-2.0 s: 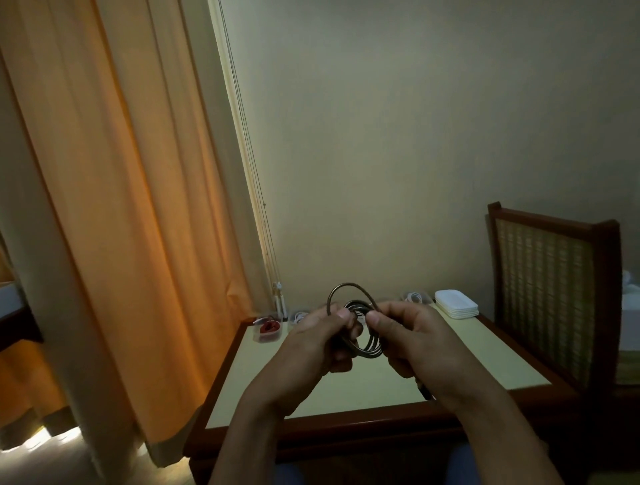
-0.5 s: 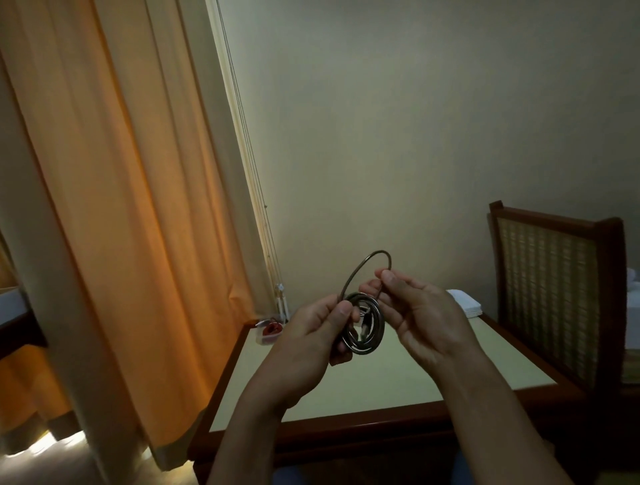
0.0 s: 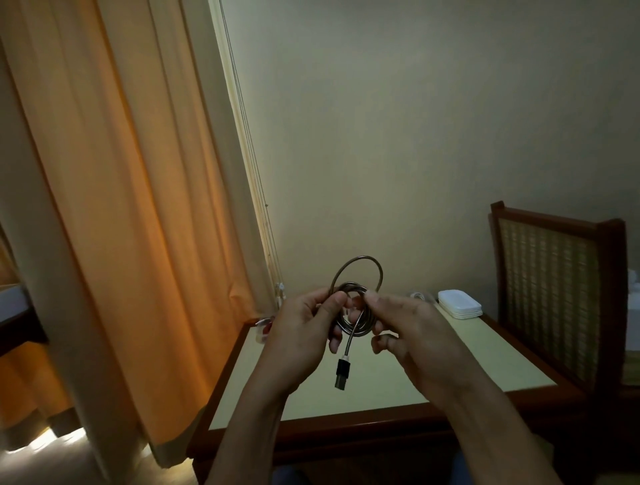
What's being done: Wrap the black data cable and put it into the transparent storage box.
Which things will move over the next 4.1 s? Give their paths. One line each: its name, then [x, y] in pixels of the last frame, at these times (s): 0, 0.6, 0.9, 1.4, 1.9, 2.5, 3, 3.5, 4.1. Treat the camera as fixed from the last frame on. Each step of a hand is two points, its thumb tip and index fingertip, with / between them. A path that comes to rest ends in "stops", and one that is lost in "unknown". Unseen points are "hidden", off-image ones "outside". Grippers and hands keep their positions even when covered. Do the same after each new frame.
black coiled data cable: [353, 310] [353, 299] [321, 290] [327, 295] [367, 305] [362, 290] [370, 317] [335, 282] [342, 306]
left hand: [339, 292]/[356, 302] [338, 287]/[350, 293] [307, 283]/[321, 290] [310, 290]/[328, 296] [349, 296]/[367, 309] [347, 286]/[361, 293] [361, 308]/[367, 312] [319, 271]/[332, 271] [330, 314]/[335, 315]
right hand: [367, 296]/[347, 306] [351, 323]/[345, 308] [422, 292]/[405, 282] [419, 295]/[417, 282] [404, 284]/[396, 282] [376, 293]/[359, 296] [369, 327]/[359, 332] [386, 308]/[367, 304] [414, 289]/[409, 279]

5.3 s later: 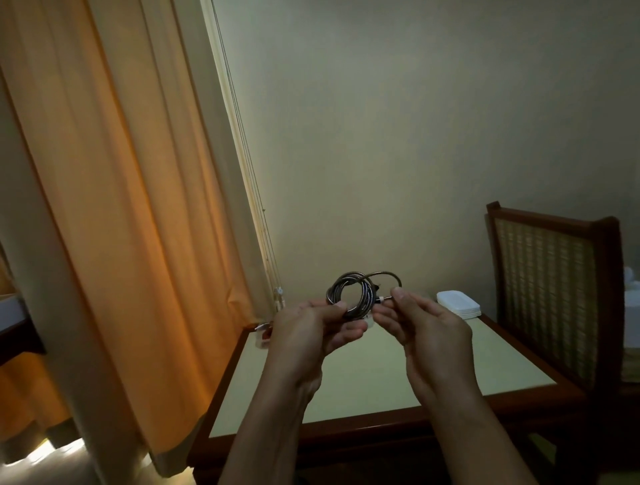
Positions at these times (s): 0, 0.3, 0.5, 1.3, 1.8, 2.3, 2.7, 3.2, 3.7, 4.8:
black coiled data cable: [352, 296] [357, 294] [366, 297] [363, 306] [357, 302] [344, 299] [356, 313] [382, 310] [414, 295] [418, 308]
left hand: [345, 309]/[352, 309] [352, 308]/[356, 308] [362, 316]/[369, 314] [350, 304]/[362, 303] [344, 303]/[354, 296] [326, 298]/[335, 292] [345, 314]/[354, 307] [374, 310]/[374, 304] [403, 292]/[405, 291] [411, 299]/[407, 297]
right hand: [395, 295]/[390, 294] [387, 301]/[380, 300] [390, 296]/[386, 298] [374, 302]/[354, 307] [370, 303]/[364, 289] [392, 296]/[385, 295] [370, 321]/[367, 301] [391, 312]/[391, 310] [424, 294]/[423, 291] [426, 300]/[428, 300]

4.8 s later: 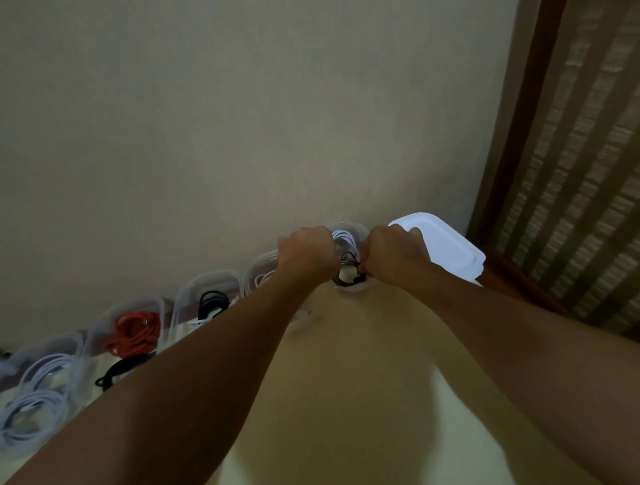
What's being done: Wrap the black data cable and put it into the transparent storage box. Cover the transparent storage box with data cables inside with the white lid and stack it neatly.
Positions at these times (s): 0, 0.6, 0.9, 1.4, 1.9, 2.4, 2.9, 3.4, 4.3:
left hand: [332, 254]/[324, 246] [326, 272]/[327, 276] [325, 311]/[327, 299] [92, 467]/[94, 437] outside outside outside outside outside
right hand: [366, 252]/[371, 249] [376, 273]/[374, 268] [367, 302]/[365, 281] [206, 434]/[217, 371] outside outside outside outside outside/[370, 466]

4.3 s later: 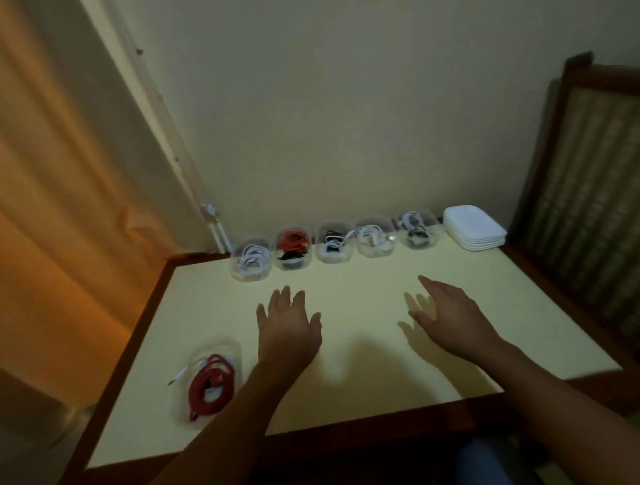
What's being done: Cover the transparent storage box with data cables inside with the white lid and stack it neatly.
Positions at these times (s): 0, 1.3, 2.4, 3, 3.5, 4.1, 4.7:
white plastic lid: [474, 222] [472, 226] [447, 225] [268, 313] [193, 361] [216, 364] [215, 373]
left hand: [316, 311]/[298, 287] [468, 239]/[472, 236] [432, 245]/[439, 241] [230, 338]/[226, 321] [144, 389]/[145, 373] [158, 381]/[173, 376] [172, 386]/[175, 383]
right hand: [412, 309]/[423, 274] [505, 233]/[504, 236] [471, 240]/[477, 235] [292, 327]/[295, 315] [209, 379]/[209, 367] [238, 374]/[238, 359] [237, 376]/[238, 369]

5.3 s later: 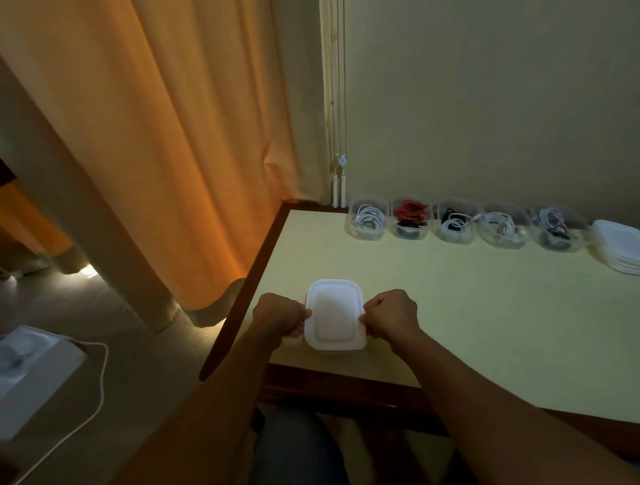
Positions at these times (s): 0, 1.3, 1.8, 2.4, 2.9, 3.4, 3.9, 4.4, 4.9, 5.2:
transparent box with red cable: [335, 324] [288, 330] [258, 337] [257, 330] [261, 332] [256, 331] stops
white plastic lid: [335, 314] [294, 323] [264, 325] [260, 320] [261, 322] [254, 321] stops
left hand: [309, 317]/[302, 320] [283, 293]/[270, 299] [237, 333]/[233, 328] [229, 337]/[226, 334] [230, 326]/[226, 328] [408, 291]/[394, 255] [599, 272]/[591, 237] [609, 263]/[611, 239] [512, 233]/[511, 213] [405, 222]/[400, 205]
right hand: [370, 322]/[366, 321] [320, 327]/[325, 328] [289, 331]/[294, 335] [283, 326]/[286, 330] [292, 322]/[298, 321] [457, 298]/[470, 261] outside outside [548, 242]/[551, 220] [443, 227]/[444, 206]

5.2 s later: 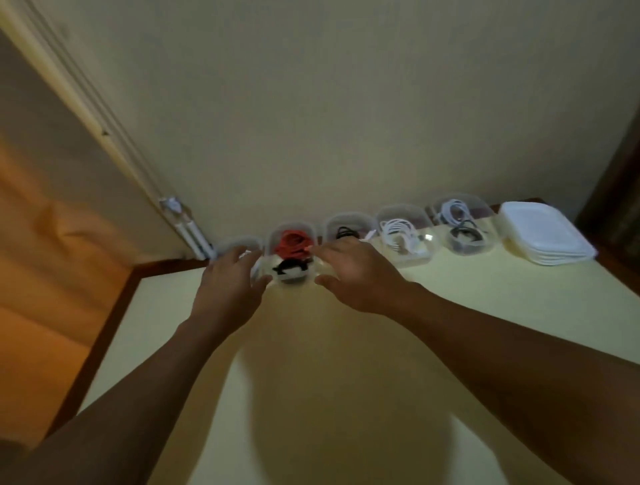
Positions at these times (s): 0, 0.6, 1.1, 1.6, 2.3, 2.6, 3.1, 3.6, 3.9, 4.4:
transparent box with white cables: [236, 250] [240, 282] [317, 355] [405, 405] [464, 367] [477, 339] [489, 323] [486, 323] [486, 325] [485, 342]
white plastic lid: [545, 229] [545, 229] [545, 229] [545, 229] [545, 229] [545, 229] [538, 225] [542, 232] [548, 237] [542, 281]
left hand: [269, 276]/[260, 252] [216, 299]/[207, 299] [294, 386]/[274, 350] [393, 454]/[362, 406] [452, 393]/[432, 374] [465, 354]/[449, 338] [474, 333]/[467, 321] [474, 336]/[461, 326] [473, 341]/[460, 331] [471, 364]/[459, 357]
right hand: [316, 274]/[313, 242] [260, 303]/[249, 303] [361, 400]/[341, 397] [474, 481]/[452, 468] [587, 288]/[575, 263] [579, 244]/[585, 235] [578, 248]/[597, 245] [596, 250]/[601, 255] [602, 254]/[608, 259] [606, 309]/[613, 317]

